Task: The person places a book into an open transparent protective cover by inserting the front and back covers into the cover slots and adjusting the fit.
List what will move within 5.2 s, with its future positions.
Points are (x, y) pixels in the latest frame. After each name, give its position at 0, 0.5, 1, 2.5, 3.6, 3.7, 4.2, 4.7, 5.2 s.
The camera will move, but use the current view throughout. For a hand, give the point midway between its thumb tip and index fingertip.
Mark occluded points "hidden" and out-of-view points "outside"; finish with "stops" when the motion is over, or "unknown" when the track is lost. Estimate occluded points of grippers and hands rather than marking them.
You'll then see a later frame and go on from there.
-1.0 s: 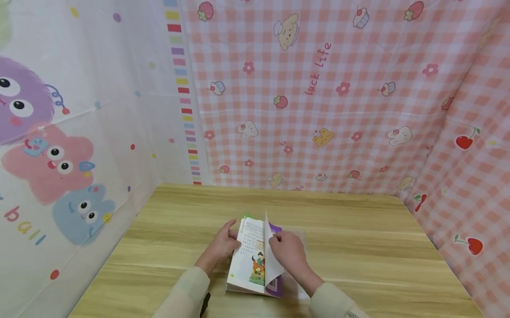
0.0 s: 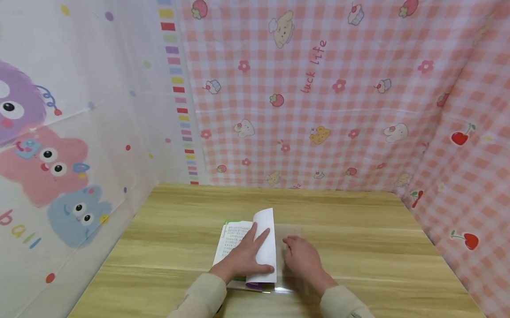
right hand: (281, 242) (286, 254) (287, 252) (283, 246) (273, 248) (271, 249) (272, 250) (271, 251) (275, 247)

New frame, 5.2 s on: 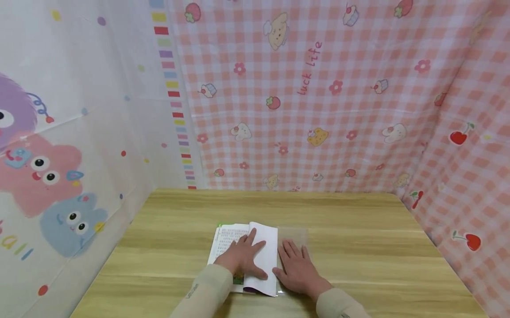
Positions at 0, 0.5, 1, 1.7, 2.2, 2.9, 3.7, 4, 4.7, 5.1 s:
left hand: (265, 253) (266, 248) (265, 246) (266, 249) (265, 249) (266, 246) (262, 242) (259, 240) stops

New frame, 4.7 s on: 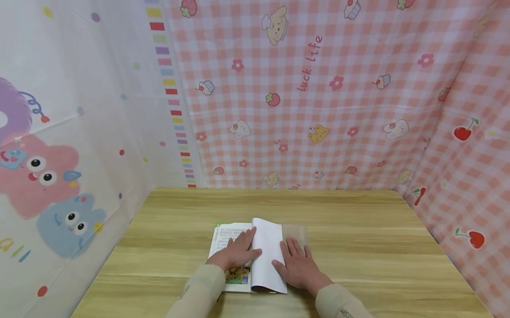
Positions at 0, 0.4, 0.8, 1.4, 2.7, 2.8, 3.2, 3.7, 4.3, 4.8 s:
left hand: (257, 235) (259, 235) (258, 235) (261, 237) (260, 242) (260, 242) (261, 244) stops

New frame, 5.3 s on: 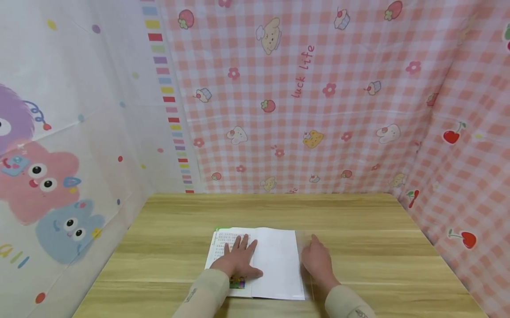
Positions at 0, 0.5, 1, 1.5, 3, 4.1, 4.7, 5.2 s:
transparent plastic book cover: (303, 260) (299, 261) (297, 259) (294, 256) (261, 262) (246, 260) stops
left hand: (258, 251) (256, 245) (256, 243) (255, 244) (261, 221) (231, 236) (240, 243) (246, 247)

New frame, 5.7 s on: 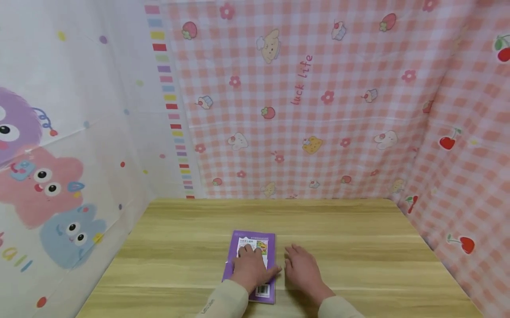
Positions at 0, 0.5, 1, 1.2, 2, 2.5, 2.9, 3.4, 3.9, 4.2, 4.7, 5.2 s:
purple children's book: (250, 266) (241, 258) (252, 241) (281, 226) (279, 249) (276, 261) stops
transparent plastic book cover: (250, 266) (241, 258) (252, 241) (281, 226) (279, 249) (276, 261) stops
left hand: (265, 255) (258, 256) (263, 240) (276, 229) (258, 229) (252, 237) (264, 253) unknown
right hand: (283, 250) (287, 249) (281, 243) (283, 232) (299, 233) (294, 239) (281, 250) stops

